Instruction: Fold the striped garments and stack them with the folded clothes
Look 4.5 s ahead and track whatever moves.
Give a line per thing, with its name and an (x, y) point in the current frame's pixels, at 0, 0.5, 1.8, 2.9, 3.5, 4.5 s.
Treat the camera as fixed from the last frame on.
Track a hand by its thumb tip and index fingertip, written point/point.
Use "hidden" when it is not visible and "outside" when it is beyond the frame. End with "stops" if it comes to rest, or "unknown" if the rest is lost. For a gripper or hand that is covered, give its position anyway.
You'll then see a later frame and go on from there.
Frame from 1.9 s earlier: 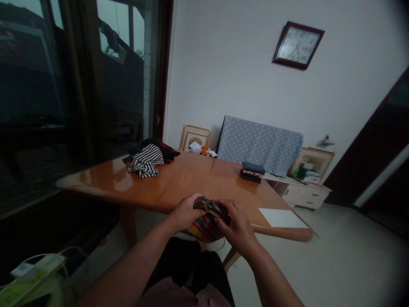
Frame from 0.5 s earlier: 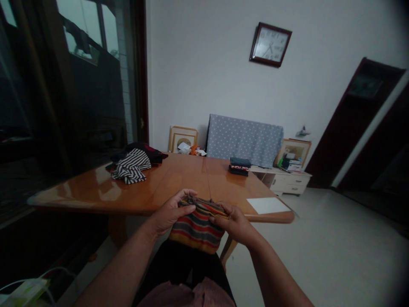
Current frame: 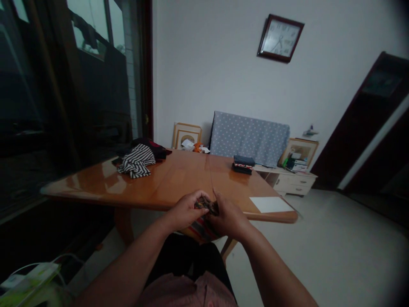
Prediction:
multicolored striped garment: (203, 218) (217, 213) (205, 205) (198, 195) (197, 203) (205, 208)
left hand: (208, 213)/(211, 203) (188, 198)/(192, 195) (209, 193)/(213, 192) (188, 187)/(198, 187) (181, 192)/(191, 190) (193, 202)/(198, 198)
right hand: (209, 217)/(211, 193) (235, 215)/(226, 202) (204, 210)/(206, 194) (190, 224)/(185, 213) (216, 195)/(206, 197) (217, 207)/(214, 203)

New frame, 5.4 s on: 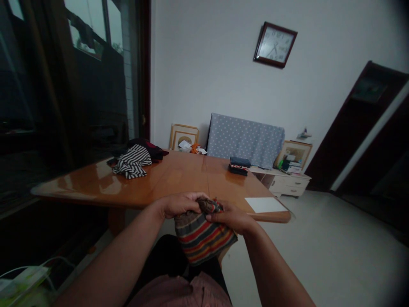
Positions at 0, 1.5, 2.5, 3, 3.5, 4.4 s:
multicolored striped garment: (201, 232) (208, 211) (209, 208) (207, 208) (206, 209) (204, 211)
left hand: (201, 214)/(211, 205) (205, 193)/(206, 191) (205, 199)/(203, 195) (203, 198)/(203, 190) (201, 199)/(201, 191) (199, 201)/(199, 193)
right hand: (210, 219)/(204, 210) (221, 206)/(217, 198) (220, 203)/(219, 193) (220, 206)/(222, 186) (220, 213)/(218, 192) (217, 212)/(215, 203)

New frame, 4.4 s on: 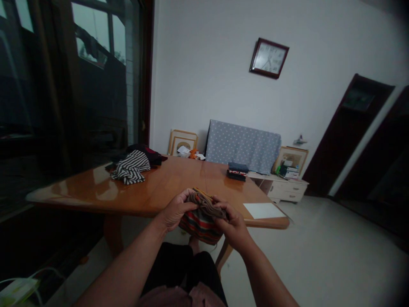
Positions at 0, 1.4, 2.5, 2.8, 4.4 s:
multicolored striped garment: (203, 217) (201, 218) (212, 204) (209, 207) (192, 189)
left hand: (198, 207)/(198, 199) (201, 212)/(199, 200) (187, 187)/(205, 199) (202, 208)/(203, 203) unknown
right hand: (215, 218)/(214, 209) (199, 220)/(208, 190) (222, 190)/(218, 194) (218, 193)/(215, 197) (216, 183)/(209, 185)

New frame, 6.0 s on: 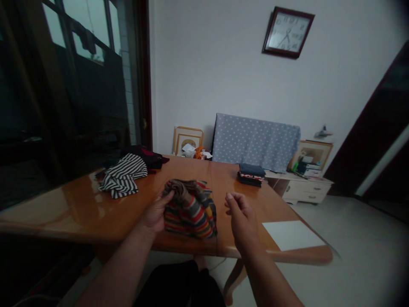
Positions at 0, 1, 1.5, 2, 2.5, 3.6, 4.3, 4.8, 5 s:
right hand: (227, 197)/(224, 200) (220, 210)/(221, 213) (215, 205)/(214, 206) unknown

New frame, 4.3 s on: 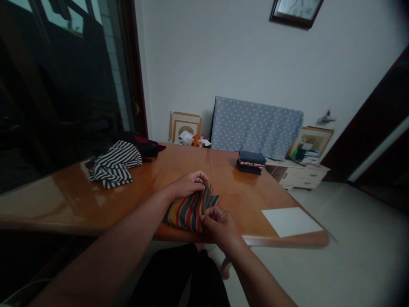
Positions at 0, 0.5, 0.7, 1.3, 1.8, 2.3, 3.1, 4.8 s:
left hand: (205, 189)/(207, 182) (209, 217)/(197, 216) (213, 218)/(201, 213) (199, 207)/(196, 205) (205, 217)/(205, 209) (206, 214)/(202, 213) (186, 205)/(190, 200) (212, 240)/(205, 202)
right hand: (201, 215)/(206, 220) (210, 216)/(208, 222) (221, 206)/(222, 212) (209, 196)/(213, 199) (207, 199)/(207, 200) (213, 200)/(212, 197) (208, 216)/(204, 203) (202, 202)/(204, 207)

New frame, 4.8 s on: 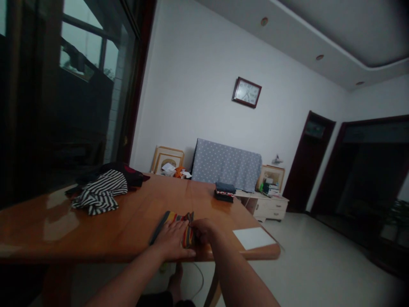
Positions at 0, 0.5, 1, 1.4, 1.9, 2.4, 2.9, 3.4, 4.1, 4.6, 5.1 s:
multicolored striped garment: (176, 228) (179, 221) (192, 212) (204, 219) (209, 221) (217, 214) (209, 203) (213, 214) (229, 206) stops
left hand: (194, 253)/(189, 223) (183, 234)/(188, 215) (188, 201)/(194, 202) (198, 202)/(206, 209) (204, 204)/(211, 211) (209, 202)/(209, 206) (208, 198)/(213, 201) (206, 196)/(217, 207) (226, 195)/(223, 194) stops
right hand: (187, 221)/(189, 224) (190, 210)/(187, 214) (214, 204)/(203, 206) (222, 203)/(204, 209) (217, 210)/(208, 217) (224, 204)/(222, 202) (204, 216)/(200, 205) (224, 204)/(218, 207) (233, 201)/(231, 202) (234, 200)/(234, 202) unknown

